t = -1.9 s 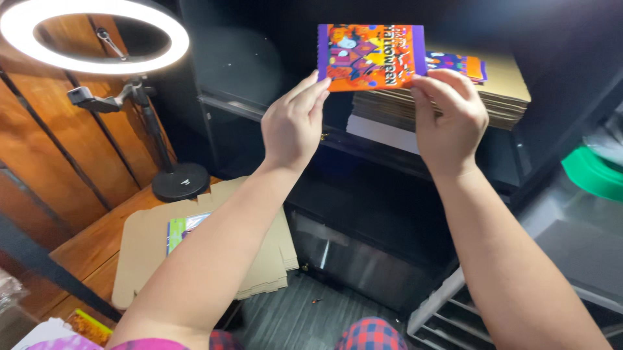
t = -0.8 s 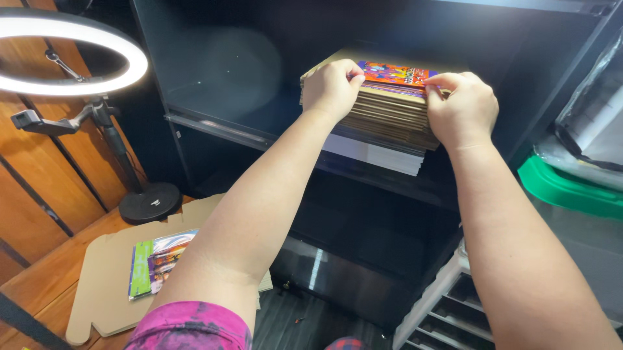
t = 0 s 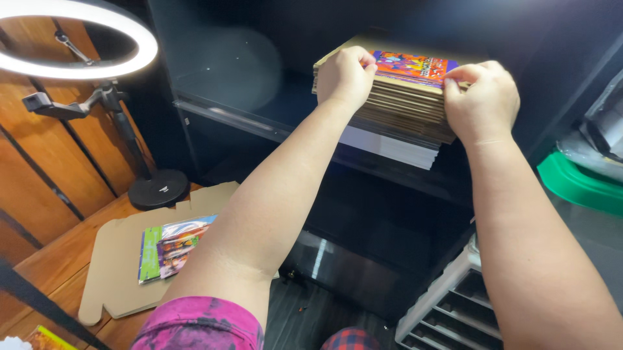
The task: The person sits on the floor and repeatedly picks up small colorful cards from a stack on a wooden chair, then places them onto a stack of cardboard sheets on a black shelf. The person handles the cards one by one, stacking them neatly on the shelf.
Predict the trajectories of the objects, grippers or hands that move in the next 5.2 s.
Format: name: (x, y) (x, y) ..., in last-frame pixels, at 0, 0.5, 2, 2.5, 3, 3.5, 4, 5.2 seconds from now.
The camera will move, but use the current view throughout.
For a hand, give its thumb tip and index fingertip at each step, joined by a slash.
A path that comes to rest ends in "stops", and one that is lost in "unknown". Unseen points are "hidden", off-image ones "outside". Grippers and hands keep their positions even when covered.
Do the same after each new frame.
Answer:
orange Halloween packet with green lettering and bats: (183, 251) (183, 251) (183, 251) (183, 251) (187, 247) (182, 247) (183, 244) (364, 62)
left hand: (372, 65)/(373, 68) (286, 142)/(288, 138) (195, 272)/(184, 261) (195, 275)/(188, 266) (193, 269)/(188, 265) (187, 263)/(180, 260) (184, 259)/(176, 257) (322, 99)/(320, 93)
right hand: (448, 78)/(448, 76) (385, 102)/(382, 102) (229, 259)/(226, 243) (230, 258)/(231, 249) (229, 254)/(230, 251) (224, 250)/(223, 247) (225, 246)/(224, 242) (406, 93)/(409, 86)

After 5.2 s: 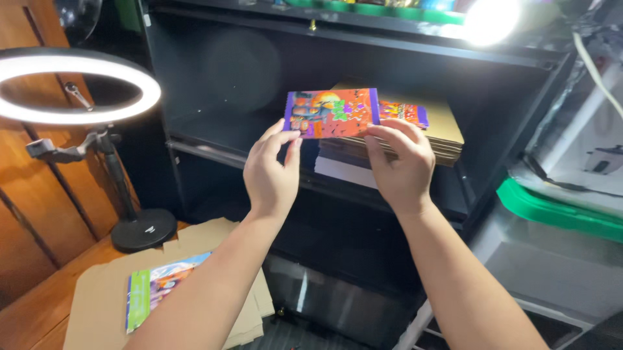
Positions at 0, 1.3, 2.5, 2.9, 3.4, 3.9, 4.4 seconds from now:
orange Halloween packet with green lettering and bats: (332, 113) (390, 106) (390, 110) (385, 111) stops
left hand: (298, 141)/(296, 137) (360, 109)/(361, 109) (364, 124)/(358, 107) (302, 188)/(297, 171) (180, 297)/(172, 291) (166, 322)/(158, 309) (172, 327)/(170, 314)
right hand: (368, 136)/(369, 131) (421, 118)/(420, 112) (420, 127)/(419, 119) (382, 159)/(379, 148) (281, 228)/(277, 224) (223, 294)/(219, 282) (216, 308)/(213, 293)

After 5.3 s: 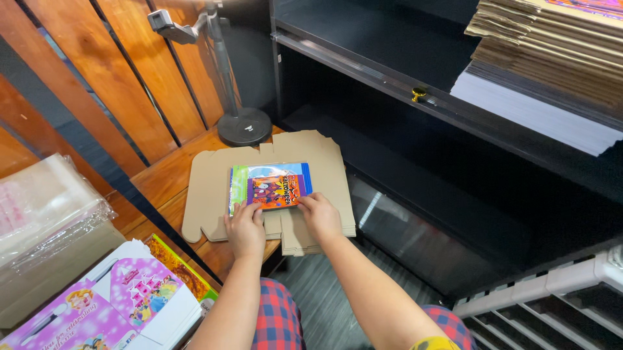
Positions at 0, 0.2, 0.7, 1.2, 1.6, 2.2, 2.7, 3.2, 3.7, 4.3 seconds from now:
orange Halloween packet with haunted house and black lettering: (275, 192) (276, 192) (274, 191) (274, 191) (271, 179) (394, 36) outside outside outside outside
left hand: (260, 211)/(260, 207) (259, 210)/(257, 206) (259, 209)/(256, 206) (260, 210)/(258, 205) (258, 202)/(254, 197) (341, 87)/(338, 80) outside outside outside outside
right hand: (299, 205)/(297, 201) (298, 204)/(297, 200) (299, 202)/(297, 196) (302, 201)/(299, 195) (304, 188)/(301, 182) (447, 67)/(450, 57) outside outside outside outside

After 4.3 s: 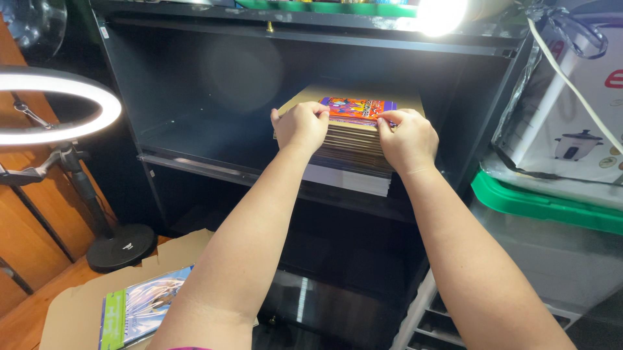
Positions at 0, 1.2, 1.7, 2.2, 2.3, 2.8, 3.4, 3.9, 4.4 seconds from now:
left hand: (324, 113)/(327, 113) (338, 131)/(324, 113) (318, 156)/(300, 130) (192, 297)/(180, 287) (174, 317)/(162, 307) outside/(108, 346) outside/(104, 344) outside/(107, 343) (135, 346)/(115, 342)
right hand: (381, 120)/(379, 116) (376, 128)/(382, 119) (386, 129)/(394, 105) (279, 218)/(273, 207) (259, 236)/(254, 229) (211, 306)/(209, 289) (204, 323)/(203, 299) stops

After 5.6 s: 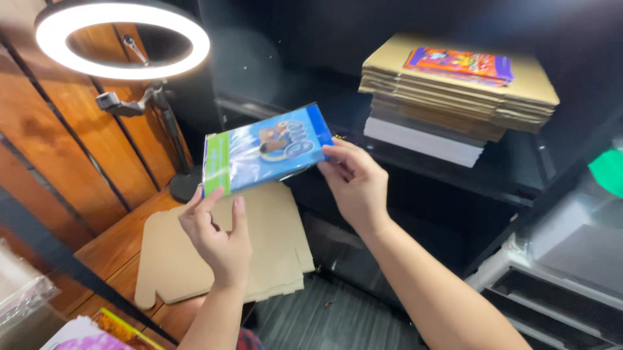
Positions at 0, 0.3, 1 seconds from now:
blue plastic-wrapped pack with green header: (268, 150) (338, 78) (471, 42)
left hand: (240, 201)/(221, 194) (296, 124)/(281, 114) (413, 53)/(406, 47)
right hand: (322, 164)/(326, 148) (402, 101)/(411, 83) (528, 74)/(538, 61)

